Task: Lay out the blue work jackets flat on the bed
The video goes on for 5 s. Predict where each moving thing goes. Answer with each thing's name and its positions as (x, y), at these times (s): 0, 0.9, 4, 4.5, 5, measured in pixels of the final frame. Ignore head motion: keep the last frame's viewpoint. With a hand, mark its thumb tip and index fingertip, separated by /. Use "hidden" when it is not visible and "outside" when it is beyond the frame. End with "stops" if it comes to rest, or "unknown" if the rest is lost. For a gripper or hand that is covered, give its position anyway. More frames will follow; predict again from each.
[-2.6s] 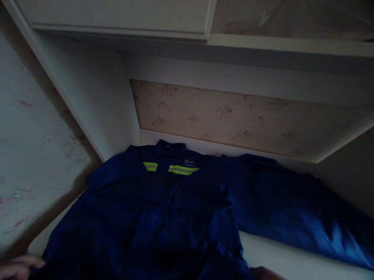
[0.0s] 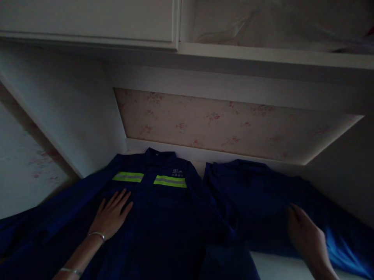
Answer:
blue work jacket with split reflective stripe: (269, 210) (228, 244) (130, 238) (125, 236) (120, 213)
left hand: (131, 205)/(130, 192) (162, 234)/(159, 220) (97, 272)/(112, 268) unknown

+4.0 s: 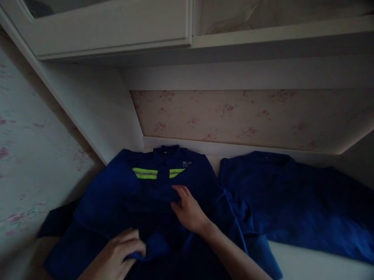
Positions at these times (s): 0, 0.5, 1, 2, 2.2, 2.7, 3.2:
blue work jacket with split reflective stripe: (158, 218) (155, 215) (146, 198) (146, 198) (146, 198) (146, 198) hidden
blue work jacket with continuous reflective stripe: (286, 202) (286, 202) (286, 202) (260, 209) (247, 228) (260, 225) (163, 192)
right hand: (175, 209)/(173, 194) (179, 213)/(175, 209) (291, 256)/(284, 239) (309, 248)/(283, 220) (310, 224)/(305, 211) unknown

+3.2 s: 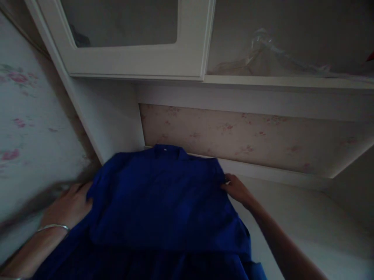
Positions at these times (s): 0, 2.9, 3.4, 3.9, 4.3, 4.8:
left hand: (92, 194)/(94, 183) (148, 201)/(145, 191) (152, 190)/(150, 181) (154, 180)/(153, 174) (193, 200)/(191, 205) (199, 209)/(193, 221)

